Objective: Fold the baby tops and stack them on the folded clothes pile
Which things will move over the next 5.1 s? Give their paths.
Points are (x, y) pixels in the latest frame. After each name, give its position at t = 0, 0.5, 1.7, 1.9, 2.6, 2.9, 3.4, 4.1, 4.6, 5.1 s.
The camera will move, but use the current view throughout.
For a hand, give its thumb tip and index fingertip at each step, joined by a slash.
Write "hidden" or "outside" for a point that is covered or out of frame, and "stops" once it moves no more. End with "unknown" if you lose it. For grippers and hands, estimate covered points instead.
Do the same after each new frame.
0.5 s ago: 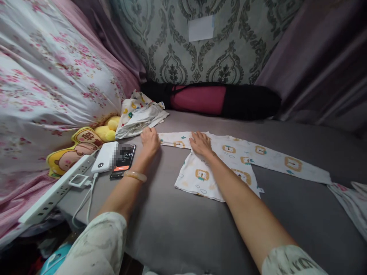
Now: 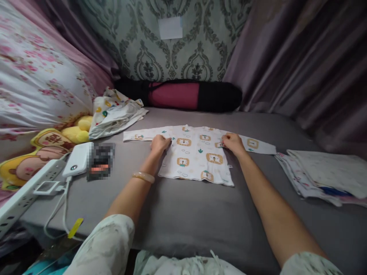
left hand: (170, 139)/(168, 144) (174, 140)/(169, 141) (172, 138)/(169, 136) unknown
right hand: (221, 137)/(219, 141) (219, 147)/(221, 150) (225, 145)/(226, 145) (225, 144)/(227, 145) (225, 145)/(226, 148) (228, 160)/(227, 160) (230, 171)/(226, 165) (196, 154)/(195, 146) (215, 161)/(215, 151) (199, 170)/(197, 158)

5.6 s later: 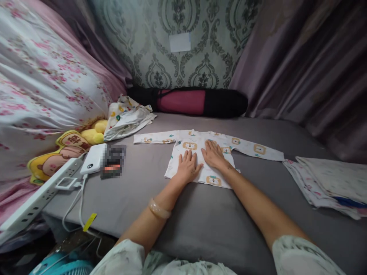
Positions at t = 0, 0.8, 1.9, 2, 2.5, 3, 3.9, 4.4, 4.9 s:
left hand: (202, 164)/(196, 154) (200, 164)/(194, 154) (198, 161)/(187, 152) (197, 161)/(187, 153) (198, 163)/(189, 154) (192, 162)/(190, 155) (191, 161)/(182, 151) (192, 160)/(189, 152) (210, 148)/(211, 146)
right hand: (203, 149)/(206, 142) (201, 136)/(206, 132) (193, 139)/(198, 133) (193, 138)/(198, 133) (200, 146)/(204, 139) (197, 165)/(198, 154) (226, 155)/(220, 154) (272, 155)/(273, 153) (269, 131)/(272, 131)

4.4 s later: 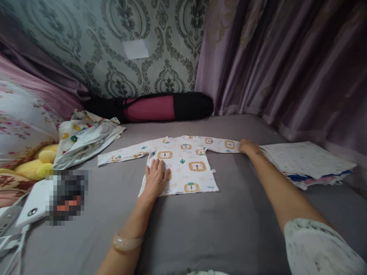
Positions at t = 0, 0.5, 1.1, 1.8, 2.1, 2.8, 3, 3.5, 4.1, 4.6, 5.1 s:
left hand: (167, 170)/(164, 162) (183, 153)/(185, 151) (204, 147)/(202, 140) (208, 151)/(203, 138) unknown
right hand: (240, 147)/(241, 145) (233, 127)/(235, 127) (233, 115)/(236, 115) (200, 115)/(201, 114) (202, 117)/(203, 115) (208, 118)/(201, 121) (211, 127)/(208, 127) (191, 139)/(191, 135) (189, 140)/(196, 135) (188, 140)/(195, 135) (185, 140)/(190, 134)

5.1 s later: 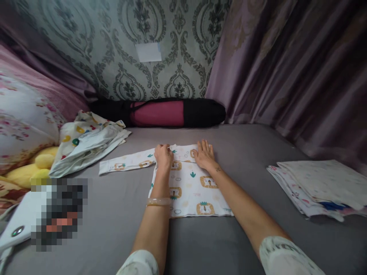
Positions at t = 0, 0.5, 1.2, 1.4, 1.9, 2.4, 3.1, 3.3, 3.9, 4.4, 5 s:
left hand: (168, 149)/(169, 145) (168, 144)/(169, 144) (158, 144)/(160, 145) (156, 144)/(158, 145) (146, 146)/(148, 146) (119, 163)/(103, 164) unknown
right hand: (195, 150)/(200, 143) (189, 151)/(191, 144) (174, 156)/(175, 148) (170, 155)/(173, 147) (163, 154)/(166, 146) (160, 156)/(163, 148) (160, 156)/(160, 148) (156, 159)/(158, 150) (177, 148)/(174, 146) (203, 141)/(196, 143) (199, 150)/(200, 149)

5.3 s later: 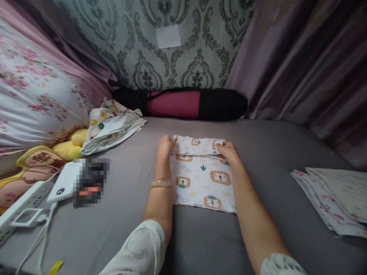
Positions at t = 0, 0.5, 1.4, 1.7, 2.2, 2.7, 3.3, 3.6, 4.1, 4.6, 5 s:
left hand: (176, 140)/(174, 144) (175, 137)/(173, 140) (189, 138)/(188, 136) (196, 144)/(190, 138) (188, 142)/(180, 137) (169, 150)/(169, 142) (171, 151)/(171, 149) (168, 152)/(167, 151) (171, 147)/(168, 152) (170, 148)/(167, 151) (191, 146)/(192, 140)
right hand: (215, 145)/(215, 145) (216, 144)/(218, 147) (204, 144)/(203, 136) (199, 149)/(197, 140) (202, 147)/(205, 140) (205, 147)/(208, 139) (205, 146)/(208, 139) (205, 146)/(208, 139) (205, 147)/(208, 140) (205, 147)/(208, 139) (194, 148)/(192, 141)

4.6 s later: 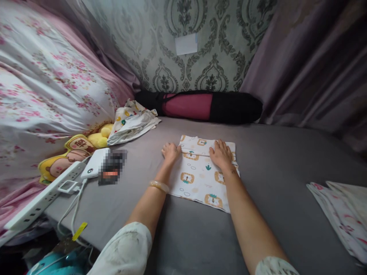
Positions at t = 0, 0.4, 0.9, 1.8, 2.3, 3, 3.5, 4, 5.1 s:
white lion-print baby top: (204, 170) (204, 170) (204, 170) (203, 170) (203, 167) (203, 171) (203, 171) (205, 159) (206, 152)
left hand: (179, 146)/(176, 149) (198, 146)/(200, 141) (196, 144)/(192, 137) (190, 143)/(184, 138) (181, 151)/(177, 144) (171, 184)/(171, 170) (165, 189)/(171, 173) (174, 152)/(174, 155) (182, 138)/(181, 140)
right hand: (212, 148)/(216, 141) (201, 149)/(201, 141) (207, 148)/(211, 142) (221, 147)/(228, 143) (233, 152)/(234, 148) (239, 206)/(238, 194) (244, 203)/(238, 196) (241, 162)/(238, 161) (234, 146)/(237, 150)

